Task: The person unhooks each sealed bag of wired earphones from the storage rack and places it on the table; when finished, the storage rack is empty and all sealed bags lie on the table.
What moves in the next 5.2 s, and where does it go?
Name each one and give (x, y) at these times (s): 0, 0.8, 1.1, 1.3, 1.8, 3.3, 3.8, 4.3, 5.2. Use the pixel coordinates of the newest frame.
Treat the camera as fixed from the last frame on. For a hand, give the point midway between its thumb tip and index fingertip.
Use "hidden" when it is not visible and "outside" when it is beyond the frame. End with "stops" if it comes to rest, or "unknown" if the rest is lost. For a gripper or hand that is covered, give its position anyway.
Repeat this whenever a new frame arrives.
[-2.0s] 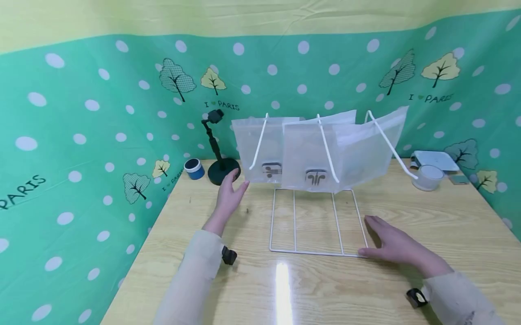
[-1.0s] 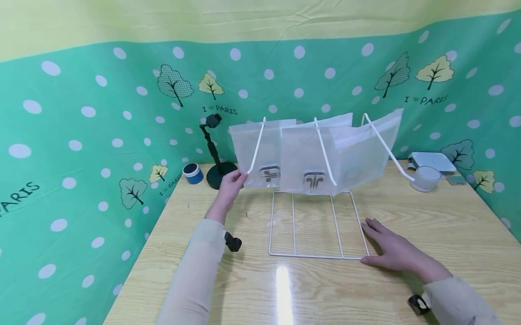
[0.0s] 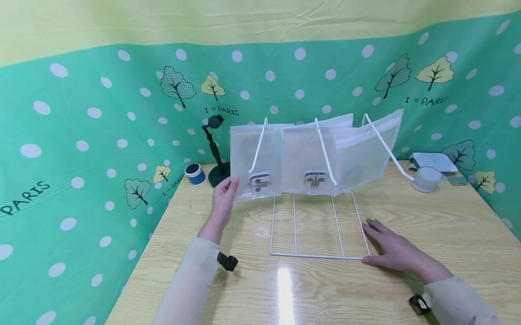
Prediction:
white sealed bag with black earphones: (258, 162) (257, 178) (256, 185) (255, 190) (250, 205) (206, 198) (234, 206) (242, 216) (243, 218)
left hand: (235, 177) (230, 192) (228, 200) (227, 204) (220, 218) (182, 218) (207, 218) (216, 225) (215, 223)

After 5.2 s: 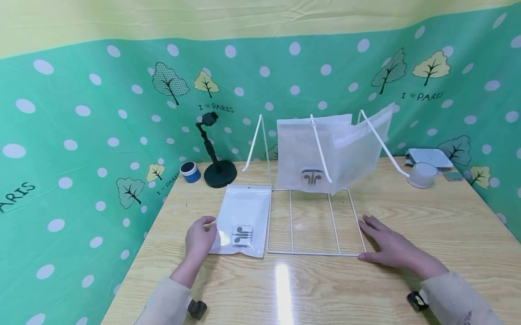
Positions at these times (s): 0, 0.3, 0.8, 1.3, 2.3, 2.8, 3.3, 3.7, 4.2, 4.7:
white sealed bag with dark earphones: (306, 159) (306, 159) (306, 159) (306, 159) (305, 161) (307, 166) (309, 172) (311, 178) (315, 189) (317, 203)
left hand: (210, 223) (225, 208) (265, 185) (278, 176) (286, 182) (285, 185) (284, 192) (284, 199) (284, 210) (283, 222)

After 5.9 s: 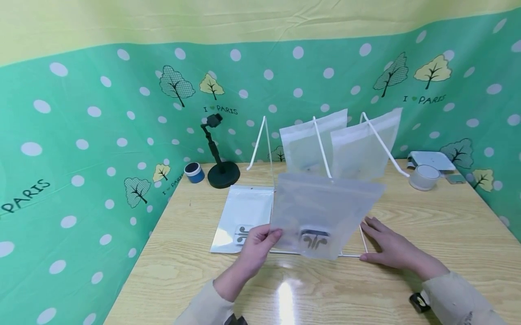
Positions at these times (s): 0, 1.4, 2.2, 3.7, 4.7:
white sealed bag with dark earphones: (321, 218) (165, 174) (185, 205) (195, 219) (194, 220)
left hand: (280, 234) (159, 208) (159, 223) (169, 230) (219, 215)

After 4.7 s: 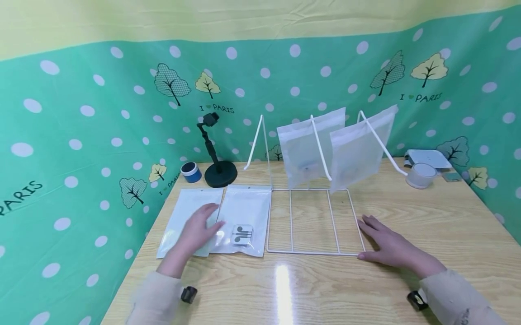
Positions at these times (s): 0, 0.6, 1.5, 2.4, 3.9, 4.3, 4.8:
white sealed bag with light blue earphones: (359, 151) (359, 151) (359, 151) (359, 151) (363, 154) (367, 158) (376, 174)

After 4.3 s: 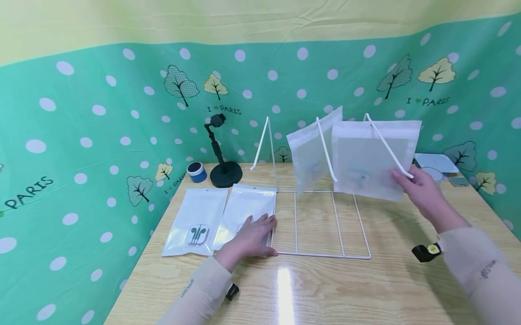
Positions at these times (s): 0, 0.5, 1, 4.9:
white sealed bag with light blue earphones: (373, 160) (382, 176) (395, 195) (395, 228)
right hand: (392, 173) (403, 188) (416, 207) (437, 237)

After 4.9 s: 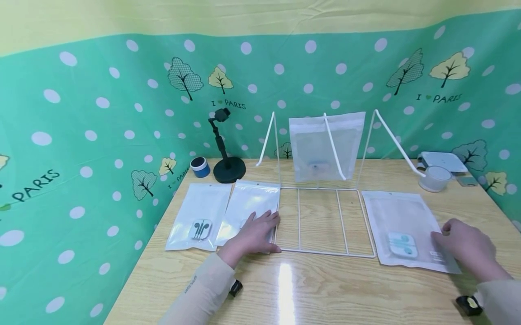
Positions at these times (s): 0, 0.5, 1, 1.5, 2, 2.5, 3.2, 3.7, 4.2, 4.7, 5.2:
white sealed bag with pale earphones: (326, 148) (326, 148) (326, 148) (326, 148) (326, 150) (329, 153) (333, 162) (338, 173) (341, 187) (344, 199) (351, 206)
right hand: (445, 237) (413, 209) (372, 176) (357, 161) (350, 158) (347, 164) (353, 170) (360, 180) (363, 193) (368, 206) (376, 214)

